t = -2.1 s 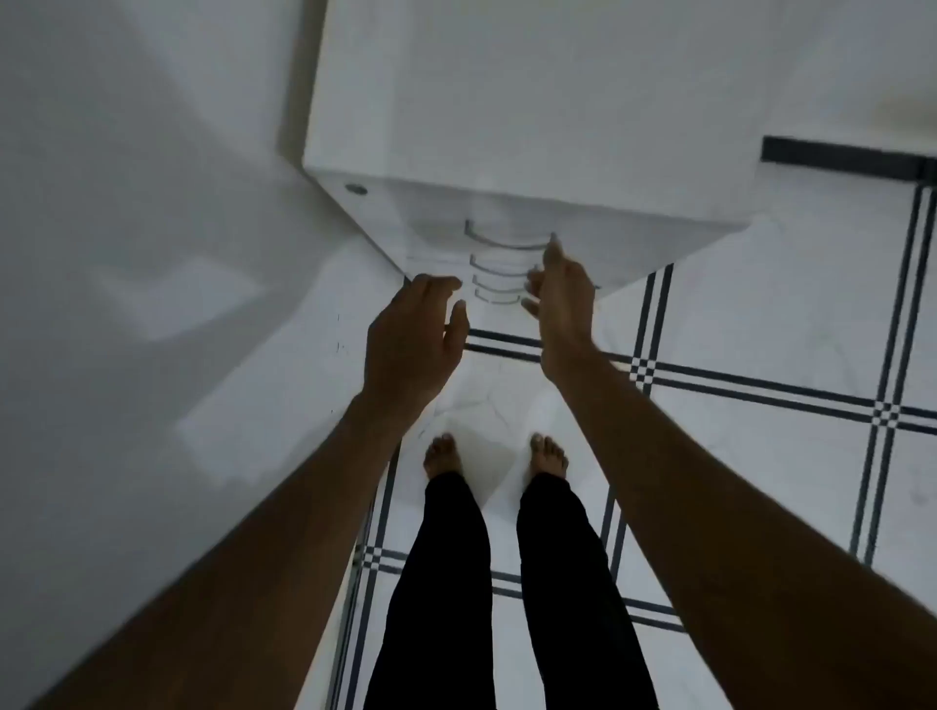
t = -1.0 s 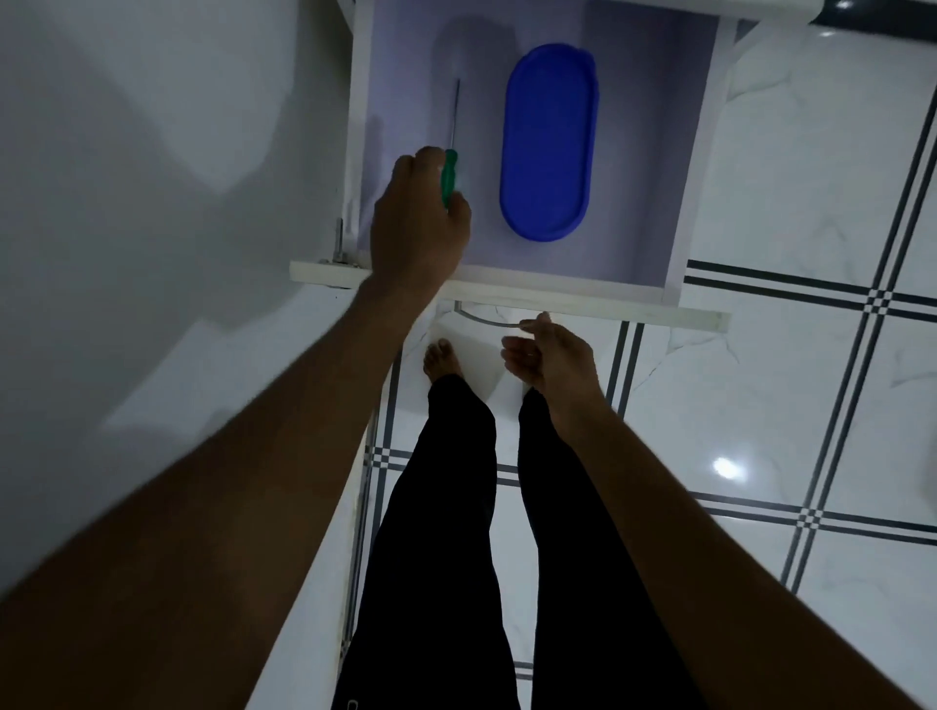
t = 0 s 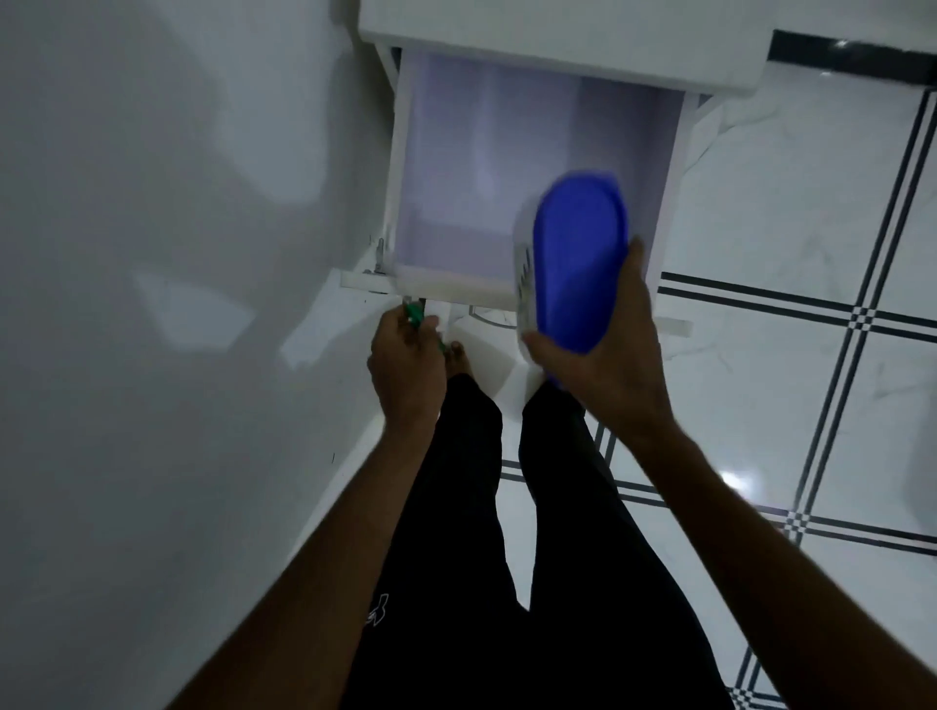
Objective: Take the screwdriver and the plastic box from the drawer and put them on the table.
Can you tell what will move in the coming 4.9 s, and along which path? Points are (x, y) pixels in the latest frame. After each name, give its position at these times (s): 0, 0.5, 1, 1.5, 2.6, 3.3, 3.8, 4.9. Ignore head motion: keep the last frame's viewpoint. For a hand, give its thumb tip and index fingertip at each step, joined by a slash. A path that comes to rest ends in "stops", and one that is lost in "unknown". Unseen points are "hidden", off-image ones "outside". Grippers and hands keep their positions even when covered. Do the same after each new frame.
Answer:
white drawer with metal handle: (527, 198) (535, 182) (544, 121) (546, 97) hidden hidden hidden hidden
green-handled screwdriver: (414, 310) (420, 270) (429, 148) (438, 101) outside outside outside outside
plastic box with blue lid: (572, 266) (542, 364) (544, 230) (560, 229) outside outside outside outside
left hand: (432, 320)/(429, 314) (433, 275)/(425, 260) (446, 153)/(437, 140) (458, 103)/(451, 94) outside outside outside outside
right hand: (517, 334)/(629, 238) (522, 416)/(580, 333) (523, 289)/(589, 202) (534, 281)/(607, 205) outside outside outside outside

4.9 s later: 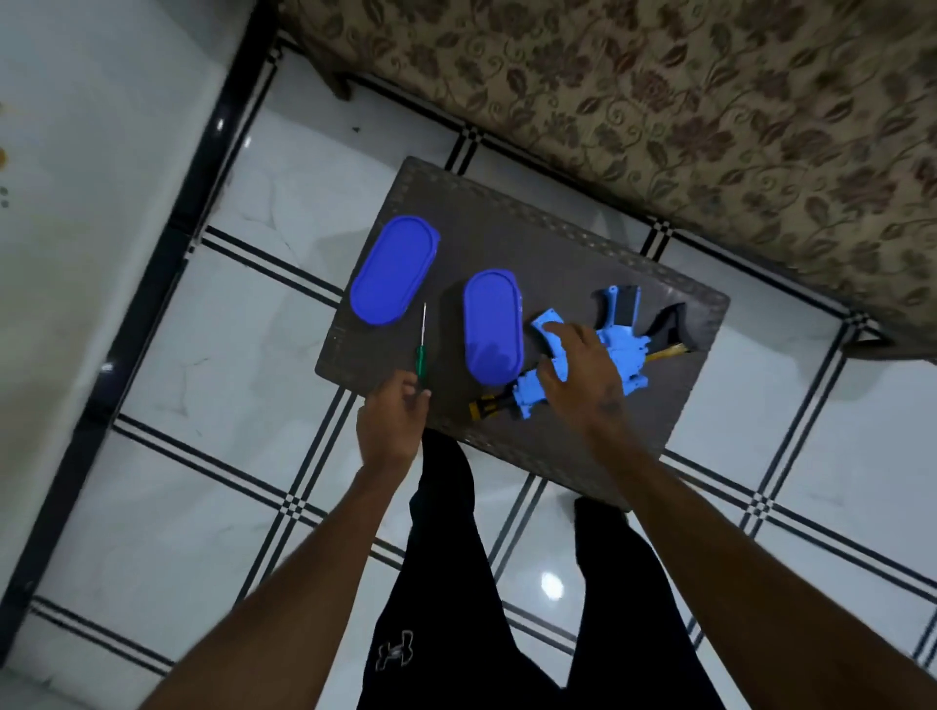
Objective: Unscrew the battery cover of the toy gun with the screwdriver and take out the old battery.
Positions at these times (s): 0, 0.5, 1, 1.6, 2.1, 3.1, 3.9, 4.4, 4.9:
plastic box with blue lid: (493, 326) (493, 326) (493, 326) (493, 326) (493, 326) (478, 331) (497, 284) (491, 233) (460, 241)
blue toy gun: (608, 360) (608, 360) (608, 360) (608, 360) (608, 360) (573, 364) (582, 363) (585, 358) (577, 361)
left hand: (430, 394)/(417, 384) (592, 506)/(590, 503) (669, 582)/(665, 571) (835, 500)/(820, 495) (808, 540)/(800, 520) (559, 381)/(550, 418) (586, 339)/(582, 381) (592, 327)/(589, 367) (571, 348)/(565, 389)
right hand: (544, 359)/(547, 327) (723, 361)/(679, 341) (778, 374)/(729, 362) (789, 249)/(741, 255) (701, 302)/(643, 317) (525, 360)/(482, 396) (534, 292)/(483, 318) (500, 256)/(455, 255) (422, 295)/(399, 302)

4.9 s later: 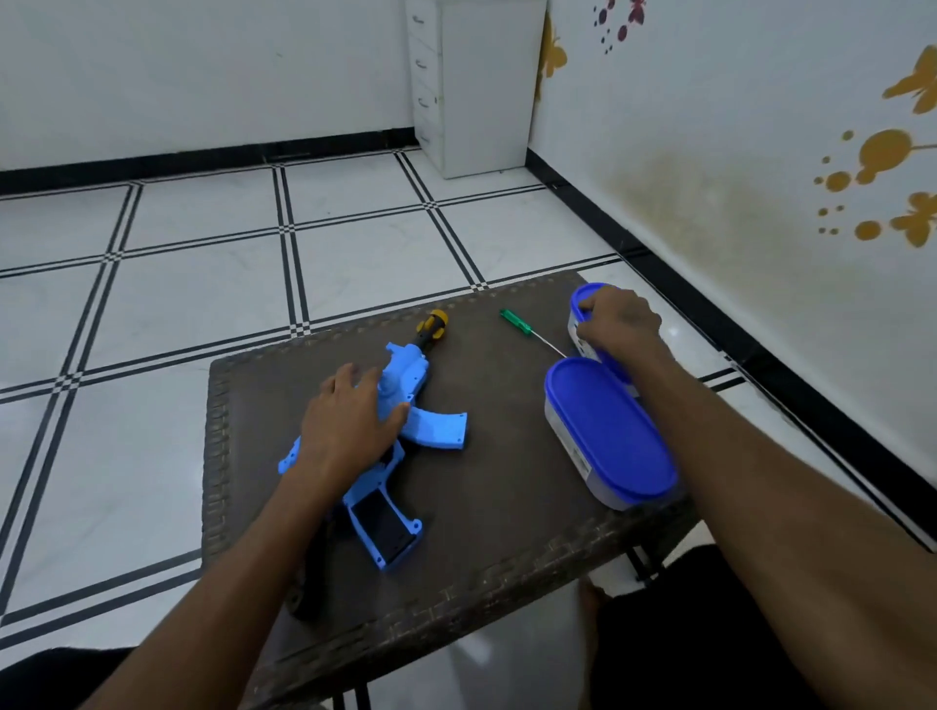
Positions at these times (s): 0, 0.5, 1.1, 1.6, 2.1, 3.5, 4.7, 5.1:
green-handled screwdriver: (529, 331) (529, 331) (529, 331) (505, 311) (450, 317) (416, 465) (410, 478) (413, 472)
plastic box with blue lid: (608, 433) (608, 433) (631, 403) (646, 389) stops
plastic box with blue lid: (603, 331) (565, 293) (576, 297) stops
left hand: (405, 403)/(376, 369) (405, 389)/(377, 360) (381, 439)/(343, 401) (378, 412)/(340, 382) (370, 447)/(335, 390) (402, 491)/(343, 415) stops
right hand: (577, 326)/(585, 311) (545, 281)/(551, 265) (585, 383)/(615, 336) (512, 316)/(508, 314) (455, 331)/(434, 305) (385, 488)/(386, 468) (402, 466)/(373, 458) (406, 465)/(380, 453)

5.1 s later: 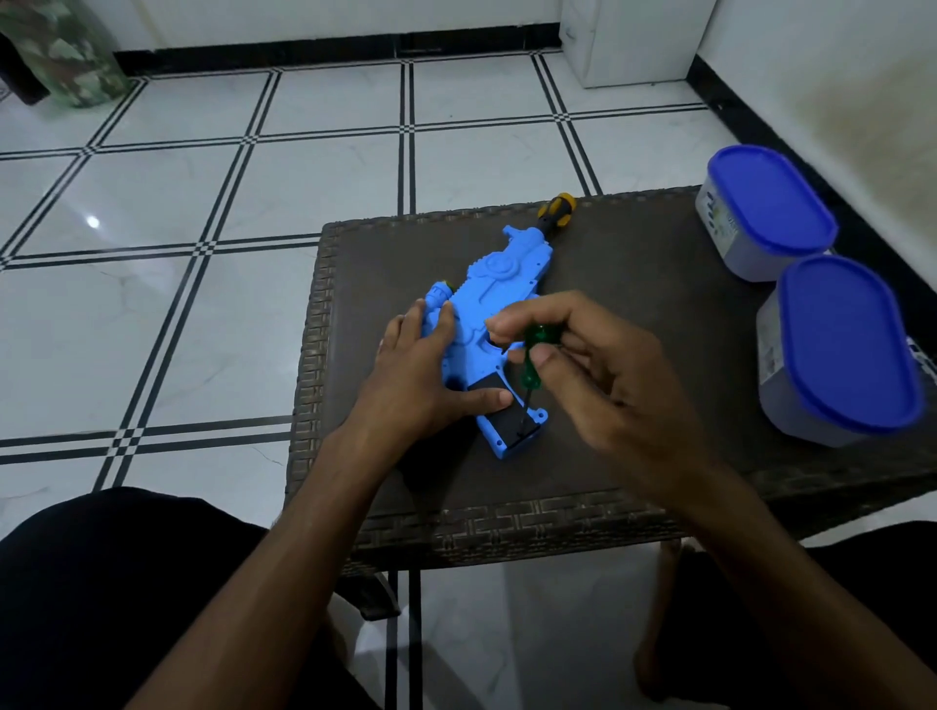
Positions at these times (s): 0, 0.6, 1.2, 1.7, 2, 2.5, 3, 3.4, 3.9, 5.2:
left hand: (506, 394)/(452, 296) (504, 395)/(458, 302) (505, 392)/(451, 299) (504, 392)/(449, 306) (507, 393)/(448, 314) (504, 395)/(434, 328) (502, 391)/(435, 328) (505, 391)/(435, 346) (500, 391)/(436, 322) (503, 408)/(435, 324)
right hand: (531, 352)/(503, 327) (514, 370)/(486, 333) (514, 354)/(491, 342) (519, 364)/(506, 348) (520, 365)/(504, 319) (533, 356)/(506, 319) (523, 370)/(507, 340) (532, 360)/(511, 330) (514, 380)/(508, 339) (543, 355)/(531, 314)

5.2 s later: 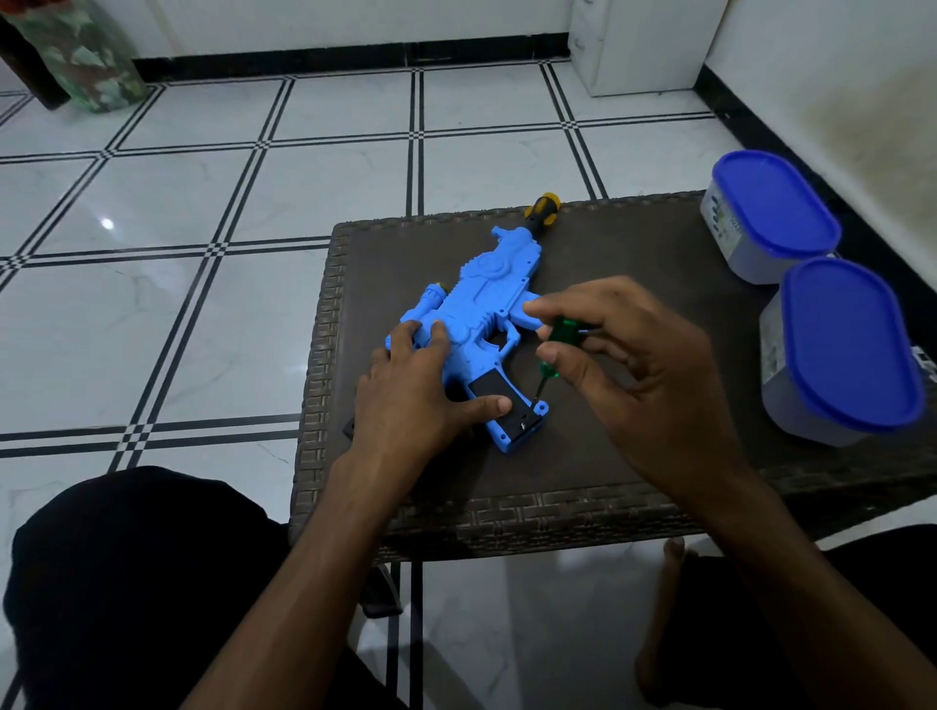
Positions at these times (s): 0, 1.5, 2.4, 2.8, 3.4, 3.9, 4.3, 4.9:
green-handled screwdriver: (553, 360) (667, 347) (667, 361) (667, 361) (663, 353) (649, 313) (585, 361) (552, 354)
blue toy gun: (473, 313) (482, 305) (444, 312) (448, 314) (452, 308) stops
black battery cover: (508, 413) (508, 413) (502, 411) (517, 434) (598, 432) stops
left hand: (507, 402)/(442, 320) (495, 382)/(446, 317) (457, 372)/(425, 325) (454, 373)/(426, 324) (501, 408)/(492, 349) (496, 410)/(497, 354) (495, 411)/(492, 346) (497, 411)/(498, 359)
right hand: (547, 347)/(536, 307) (673, 359)/(663, 336) (492, 384)/(523, 385) (528, 408)/(541, 383) (642, 356)/(648, 336) (647, 322)/(657, 304) (580, 335)/(592, 321) (533, 334)/(534, 304)

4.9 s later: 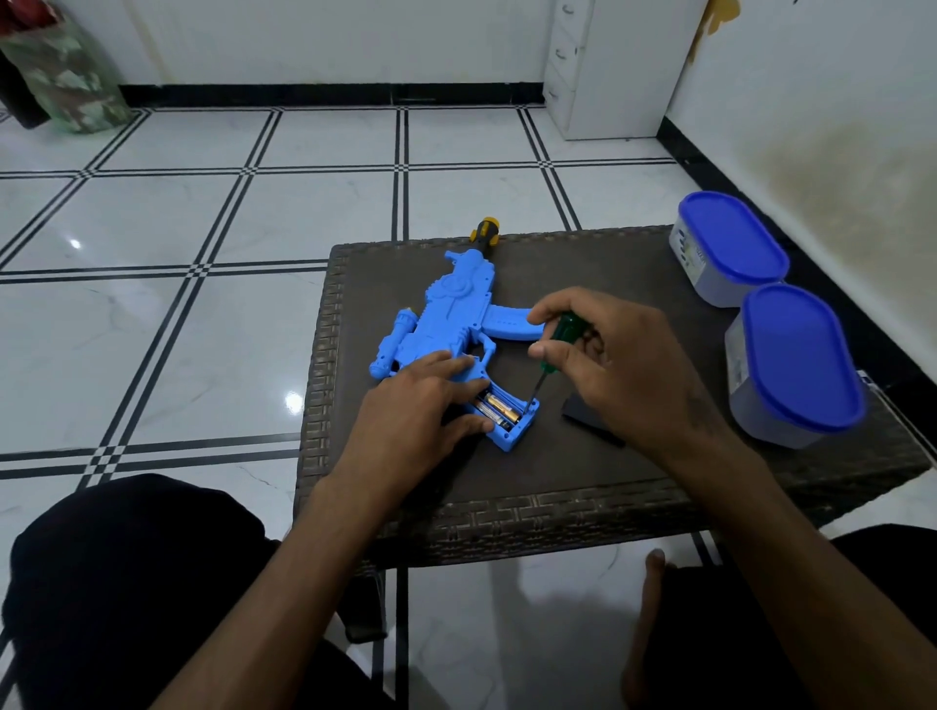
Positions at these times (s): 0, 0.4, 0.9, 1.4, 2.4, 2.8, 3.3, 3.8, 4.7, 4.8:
green-handled screwdriver: (550, 359) (550, 364) (615, 398) (605, 355) (733, 404) (660, 387) (540, 358) (537, 362) (547, 383) (545, 383)
gold and black AA battery: (501, 408) (501, 408) (508, 405) (505, 405) (623, 343) stops
left hand: (493, 418)/(493, 371) (491, 418)/(494, 376) (492, 416)/(499, 380) (488, 421)/(463, 347) (488, 420)/(462, 352) (490, 416)/(464, 353) (489, 413)/(478, 356) (489, 421)/(487, 380) stops
right hand: (531, 344)/(531, 317) (529, 348)/(540, 343) (630, 374)/(640, 380) (573, 347)/(567, 353) (624, 347)/(643, 352) (614, 317)/(597, 306) (532, 334)/(518, 312) (529, 343)/(513, 322) (533, 363)/(533, 355) (532, 365)/(531, 356)

